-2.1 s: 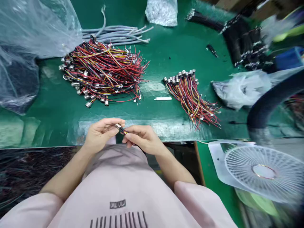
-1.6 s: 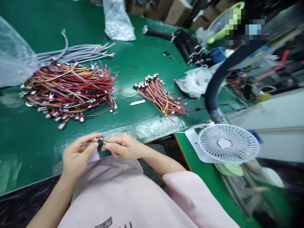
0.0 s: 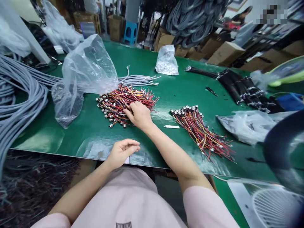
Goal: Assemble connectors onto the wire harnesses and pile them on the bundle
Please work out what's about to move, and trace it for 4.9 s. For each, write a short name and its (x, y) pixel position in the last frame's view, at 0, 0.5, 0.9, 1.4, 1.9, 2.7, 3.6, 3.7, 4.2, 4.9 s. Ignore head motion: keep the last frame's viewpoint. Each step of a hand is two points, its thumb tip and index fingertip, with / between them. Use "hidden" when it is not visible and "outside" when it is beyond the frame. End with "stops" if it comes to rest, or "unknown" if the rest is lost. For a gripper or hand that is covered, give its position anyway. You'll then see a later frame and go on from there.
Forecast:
red, yellow and black wire harness with metal connector: (126, 111) (128, 120) (142, 152) (145, 153) (131, 146) (151, 137) (154, 152) (158, 145) (166, 150) (154, 155)
left hand: (139, 147)/(139, 145) (126, 127)/(125, 121) (135, 135)/(136, 133) (135, 136)/(135, 129) (126, 144)/(124, 145) (151, 145)/(153, 149) (164, 150)/(154, 154) (166, 150)/(156, 157) (147, 154)/(141, 162) (144, 153)/(146, 150)
right hand: (124, 111)/(128, 111) (130, 120)/(132, 124) (153, 157)/(157, 161) (160, 154)/(156, 156) (133, 147)/(134, 143) (163, 145)/(160, 145) (161, 140)/(159, 146) (160, 141)/(158, 147) (201, 147)/(203, 145) (155, 159)/(152, 154)

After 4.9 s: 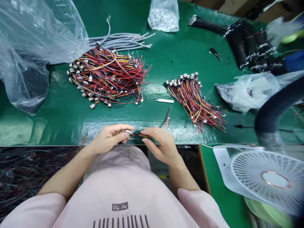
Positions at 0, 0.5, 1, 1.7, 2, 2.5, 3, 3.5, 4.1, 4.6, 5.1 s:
red, yellow and black wire harness with metal connector: (142, 135) (135, 135) (136, 134) (135, 134) (139, 136) (140, 135) (139, 134) (137, 132) (138, 132) (139, 132) (136, 133)
left hand: (130, 134)/(134, 130) (127, 136)/(135, 131) (127, 127)/(130, 128) (128, 129)/(130, 129) (128, 129)/(130, 129) (129, 131)/(131, 131) (129, 130)/(130, 130) (130, 133)/(132, 126) (129, 129)/(129, 128) (128, 129)/(129, 129) (128, 129)/(128, 131)
right hand: (143, 139)/(140, 135) (136, 136)/(133, 139) (138, 138)/(136, 138) (137, 134)/(136, 137) (137, 136)/(136, 139) (135, 133)/(134, 138) (135, 134)/(134, 138) (136, 131)/(138, 135) (136, 132)/(135, 135) (134, 132)/(135, 135) (139, 132)/(134, 135)

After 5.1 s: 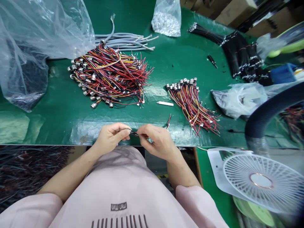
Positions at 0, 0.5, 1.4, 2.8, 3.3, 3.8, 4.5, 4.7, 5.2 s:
red, yellow and black wire harness with metal connector: (139, 135) (138, 136) (142, 133) (216, 88) hidden hidden hidden hidden hidden
red, yellow and black wire harness with metal connector: hidden hidden hidden hidden hidden hidden outside (123, 86) (138, 129)
left hand: (131, 130)/(131, 132) (131, 131)/(131, 133) (131, 129)/(131, 130) (127, 124)/(128, 124) (131, 129)/(134, 128) (132, 132)/(134, 130) (128, 133)/(130, 129) (106, 137)/(108, 112) (114, 122)/(120, 116)
right hand: (143, 134)/(138, 137) (146, 134)/(138, 138) (138, 131)/(136, 134) (216, 92)/(212, 95) (162, 86)/(156, 86) unknown

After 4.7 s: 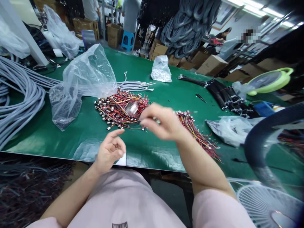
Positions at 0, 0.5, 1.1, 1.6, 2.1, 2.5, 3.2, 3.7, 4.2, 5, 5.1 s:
red, yellow and black wire harness with metal connector: (141, 118) (145, 148) (154, 155) (144, 153) (150, 152) (150, 154) (149, 150) (155, 148) (156, 145) (145, 149) (145, 148)
left hand: (125, 149)/(125, 133) (128, 140)/(131, 137) (141, 148)/(141, 143) (138, 145)/(136, 143) (133, 142)/(133, 141) (132, 142)/(132, 140) (143, 146)/(144, 138) (166, 148)/(162, 154) (145, 147)/(142, 150) (138, 143)/(138, 145) (138, 143)/(138, 144)
right hand: (142, 119)/(145, 121) (153, 150)/(149, 148) (140, 151)/(138, 154) (144, 155)/(140, 153) (157, 155)/(152, 144) (172, 152)/(162, 144) (169, 147)/(167, 149) (167, 146)/(166, 147) (194, 141)/(195, 141) (148, 149)/(143, 148) (147, 150)/(142, 149)

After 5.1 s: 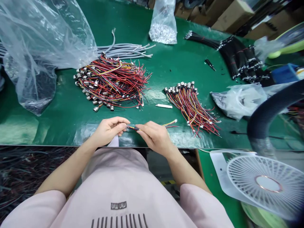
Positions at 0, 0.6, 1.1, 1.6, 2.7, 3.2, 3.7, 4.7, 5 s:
red, yellow and black wire harness with metal connector: (136, 129) (136, 129) (137, 131) (132, 129) (138, 138) (136, 134) (138, 130) stops
left hand: (128, 125)/(130, 124) (127, 128)/(129, 123) (128, 129)/(130, 125) (128, 130)/(131, 125) (129, 130)/(132, 127) (129, 131)/(132, 126) (129, 128)/(130, 123) (129, 130)/(131, 126) (130, 131)/(131, 126)
right hand: (138, 131)/(133, 129) (139, 131)/(136, 131) (138, 129)/(140, 135) (133, 128)/(130, 131) (135, 130)/(133, 133) (134, 129)/(132, 133) (139, 131)/(138, 131) (141, 135)/(138, 135) (140, 134)/(138, 134)

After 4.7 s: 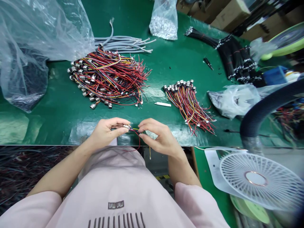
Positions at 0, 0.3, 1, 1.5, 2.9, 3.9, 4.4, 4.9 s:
right hand: (141, 134)/(138, 134) (140, 133)/(137, 133) (137, 132)/(137, 135) (139, 131)/(139, 134) (136, 127)/(136, 130) (131, 127)/(131, 133) (136, 128)/(134, 131) (135, 128)/(135, 133)

